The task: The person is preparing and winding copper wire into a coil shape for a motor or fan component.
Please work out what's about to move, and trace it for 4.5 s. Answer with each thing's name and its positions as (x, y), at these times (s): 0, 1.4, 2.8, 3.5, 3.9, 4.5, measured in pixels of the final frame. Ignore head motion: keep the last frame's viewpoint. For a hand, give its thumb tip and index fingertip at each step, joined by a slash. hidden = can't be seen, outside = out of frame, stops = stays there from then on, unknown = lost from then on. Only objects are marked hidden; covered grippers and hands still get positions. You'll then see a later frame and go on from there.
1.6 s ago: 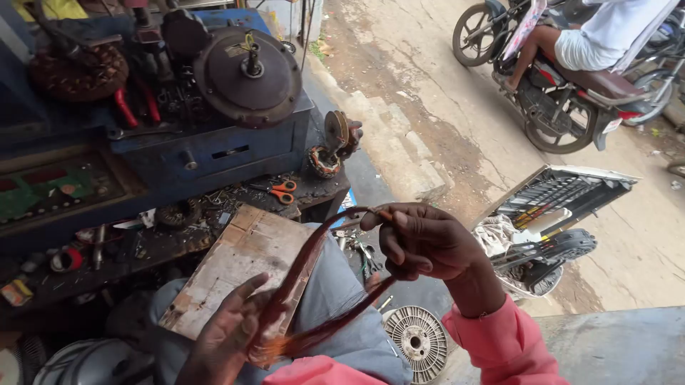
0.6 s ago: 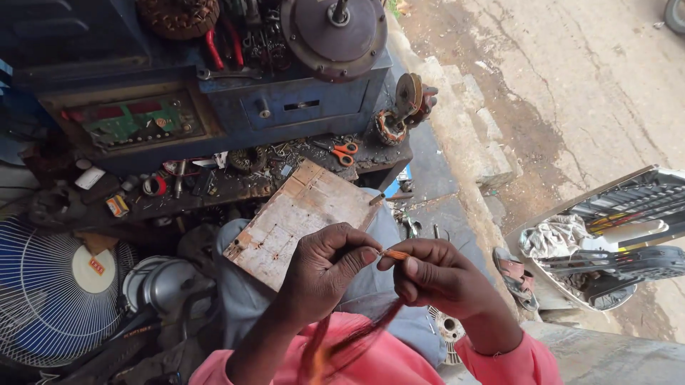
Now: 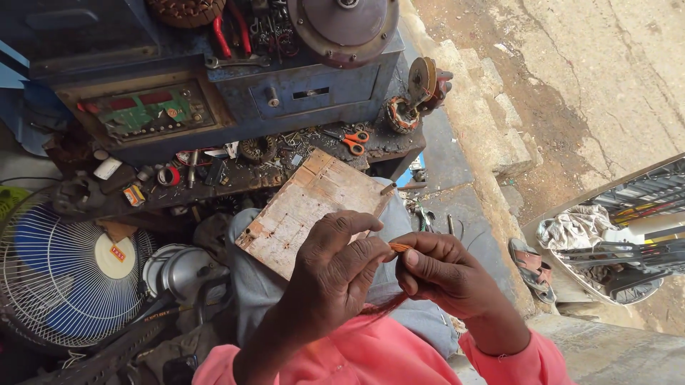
copper wire coil: (383, 294) (381, 245) (426, 127) (413, 174) (437, 256) (502, 327)
left hand: (384, 255)/(381, 245) (337, 302)/(327, 238) (364, 277)/(358, 264) (281, 211)/(288, 194) (257, 282)/(253, 267) (252, 324)/(244, 300)
right hand: (413, 253)/(387, 258) (471, 202)/(454, 213) (590, 70)/(575, 89) (565, 100)/(551, 111) (543, 179)/(544, 198) (591, 242)/(602, 263)

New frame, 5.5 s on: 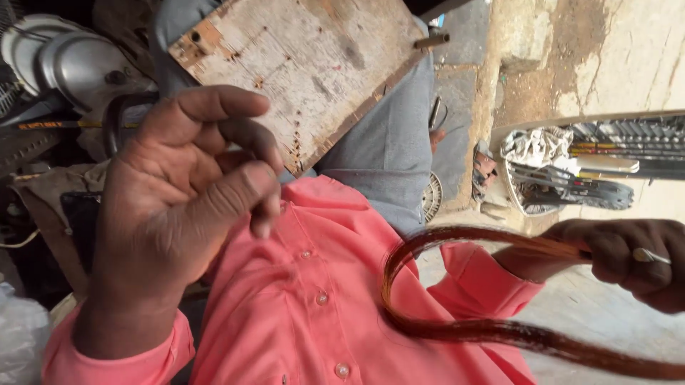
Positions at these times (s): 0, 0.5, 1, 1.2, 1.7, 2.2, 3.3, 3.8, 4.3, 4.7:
copper wire coil: (503, 294) (485, 292) (485, 263) (487, 209) (524, 351) (426, 205) (448, 197) (430, 187) (468, 109) (444, 66)
left hand: (266, 179)/(262, 112) (340, 274)/(353, 240) (389, 337)/(369, 184) (551, 366)/outside unknown
right hand: (655, 284)/(658, 281) (651, 283)/(637, 297) unknown

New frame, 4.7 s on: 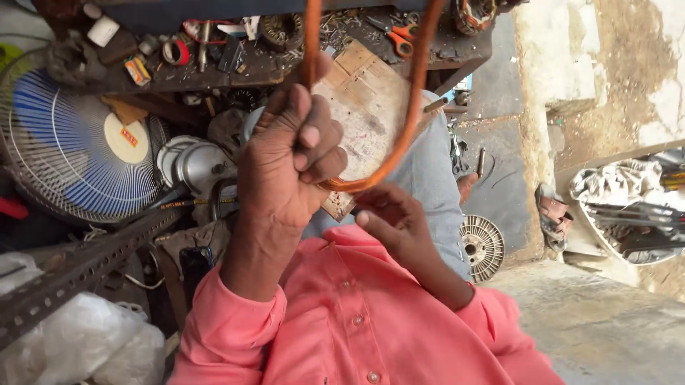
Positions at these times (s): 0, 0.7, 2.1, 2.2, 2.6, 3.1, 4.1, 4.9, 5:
copper wire coil: (369, 91) (340, 94) (265, 73) (271, 67) (292, 54) (274, 43) (435, 56) (437, 119) (439, 121)
left hand: (293, 92)/(326, 67) (273, 86)/(301, 62) (173, 58)/(201, 19) (181, 63)/(209, 27) (217, 68)/(245, 33) (230, 62)/(250, 20) (397, 115)/(413, 91) (384, 233)/(370, 185) (377, 226)/(373, 204)
right hand: (363, 218)/(367, 189) (346, 222)/(338, 210) (430, 188)/(414, 191) (433, 191)/(421, 192) (406, 218)/(388, 199) (363, 272)/(351, 271) (415, 102)/(386, 111) (474, 98)/(448, 93) (482, 99)/(456, 91)

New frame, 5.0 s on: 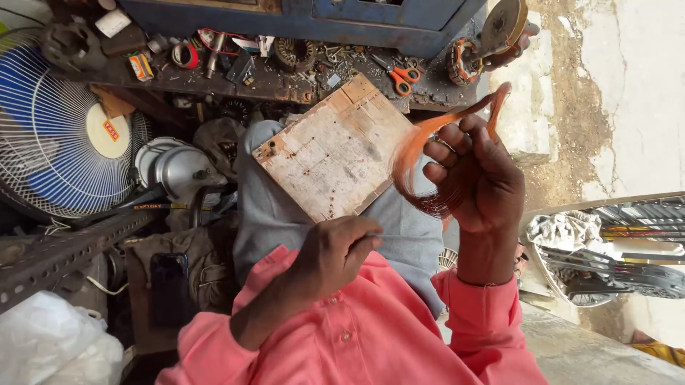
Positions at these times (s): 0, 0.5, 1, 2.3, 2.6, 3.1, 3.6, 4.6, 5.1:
copper wire coil: (447, 152) (430, 190) (426, 184) (403, 184) (404, 183) (400, 183) (398, 189) (388, 194) (384, 177)
left hand: (379, 245)/(377, 223) (346, 216)/(344, 207) (330, 198)/(332, 190) (351, 139)/(342, 128) (358, 83)/(344, 85) (403, 79)/(376, 79) (407, 68)/(375, 67) (389, 143)/(397, 108) (421, 119)/(384, 108)
right hand: (488, 137)/(466, 128) (460, 178)/(435, 146) (445, 184)/(426, 146) (433, 191)/(396, 158) (441, 196)/(399, 174) (435, 201)/(397, 184) (442, 207)/(403, 193) (445, 224)/(410, 228) (459, 210)/(427, 195)

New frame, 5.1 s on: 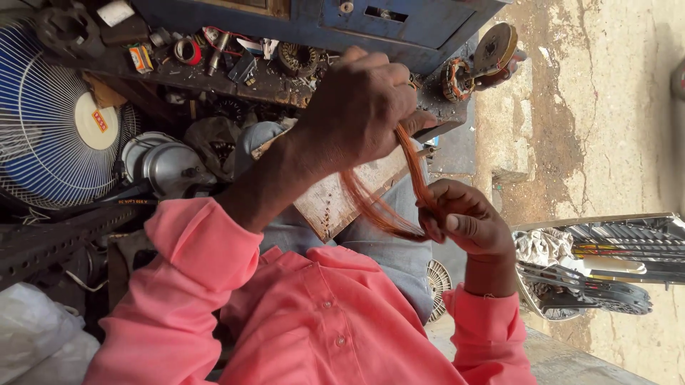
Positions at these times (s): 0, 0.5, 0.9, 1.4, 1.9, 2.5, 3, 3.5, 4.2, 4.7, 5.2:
copper wire coil: (391, 182) (413, 163) (411, 178) (412, 165) (416, 125) (439, 135) (469, 164) (415, 179) (386, 193) (359, 211) (355, 216)
left hand: (433, 129)/(397, 115) (427, 129)/(408, 127) (395, 140)/(397, 118) (351, 145)/(387, 83) (331, 126)/(344, 48) (349, 172)/(364, 100) (363, 246)/(381, 206) (323, 187)/(352, 174) (320, 205)/(347, 198) (312, 189)/(337, 189) (309, 194)/(333, 188)
right hand: (460, 219)/(429, 203) (424, 183)/(414, 162) (488, 155)/(467, 161) (513, 133)/(494, 145) (532, 108)/(512, 106) (551, 112)/(541, 121) (574, 192)/(586, 195) (525, 184)/(490, 182) (442, 153)/(431, 172) (424, 232)/(388, 225) (404, 235)/(390, 234)

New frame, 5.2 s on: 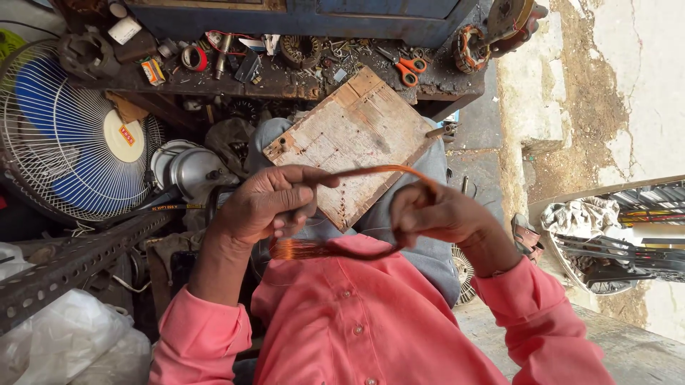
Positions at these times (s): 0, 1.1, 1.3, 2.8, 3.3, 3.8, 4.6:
copper wire coil: (359, 212) (402, 193) (420, 164) hidden hidden (618, 113) (568, 135)
left hand: (309, 195)/(333, 186) (285, 219)/(303, 224) (293, 187)/(325, 197) (482, 272)/(477, 253) (483, 226)/(493, 211) (413, 193)/(423, 190) (472, 298)/(475, 295)
right hand: (411, 225)/(398, 225) (530, 143)/(518, 159) (563, 100)/(544, 130) unknown

